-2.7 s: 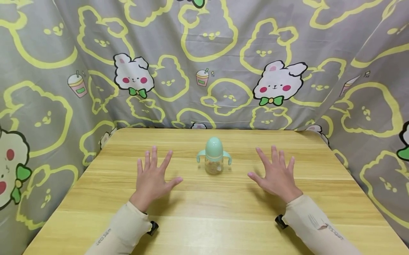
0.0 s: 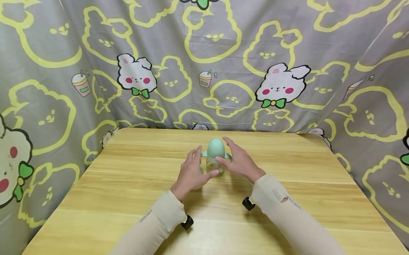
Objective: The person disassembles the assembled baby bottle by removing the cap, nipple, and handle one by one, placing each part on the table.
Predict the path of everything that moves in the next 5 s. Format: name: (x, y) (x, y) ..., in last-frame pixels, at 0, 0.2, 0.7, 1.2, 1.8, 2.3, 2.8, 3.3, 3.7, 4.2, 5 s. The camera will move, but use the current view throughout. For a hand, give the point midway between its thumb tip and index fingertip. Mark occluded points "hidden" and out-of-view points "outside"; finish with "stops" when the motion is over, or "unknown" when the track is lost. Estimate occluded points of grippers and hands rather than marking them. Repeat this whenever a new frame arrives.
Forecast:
clear baby bottle with mint handles: (215, 164) (215, 164) (215, 164) (212, 166) (210, 169) (209, 171) (208, 167) stops
mint green dome bottle cap: (216, 148) (216, 148) (216, 148) (215, 150) (213, 153) (212, 154) (216, 154) (218, 158) stops
left hand: (209, 158) (209, 159) (208, 165) (209, 164) (213, 166) (213, 167) (211, 169) (209, 172) (208, 173) (208, 169) (212, 169)
right hand: (220, 148) (217, 147) (216, 148) (215, 150) (212, 156) (210, 156) (215, 153) (215, 158) (214, 159) (215, 157) (216, 156)

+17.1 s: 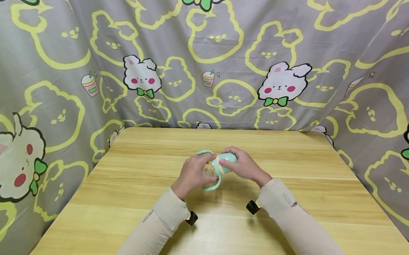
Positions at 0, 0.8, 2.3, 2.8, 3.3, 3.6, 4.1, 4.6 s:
clear baby bottle with mint handles: (212, 169) (212, 169) (215, 170) (214, 171) (198, 173) (200, 171) (205, 171) (208, 168)
mint green dome bottle cap: (228, 161) (228, 162) (230, 162) (230, 163) (263, 143) (259, 148) (249, 151) (247, 153)
left hand: (218, 168) (219, 170) (221, 169) (220, 171) (204, 172) (205, 170) (209, 170) (213, 168)
right hand: (220, 158) (221, 160) (222, 155) (222, 157) (258, 135) (254, 139) (246, 144) (244, 147)

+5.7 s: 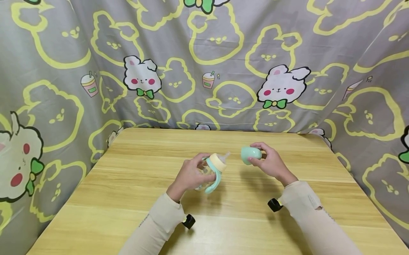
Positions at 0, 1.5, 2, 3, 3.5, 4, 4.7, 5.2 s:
mint green dome bottle cap: (251, 155) (269, 160) (277, 163) (293, 168) (296, 170) stops
right hand: (250, 153) (269, 157) (277, 160) (293, 164) (297, 167) (298, 167) (299, 165) (302, 161)

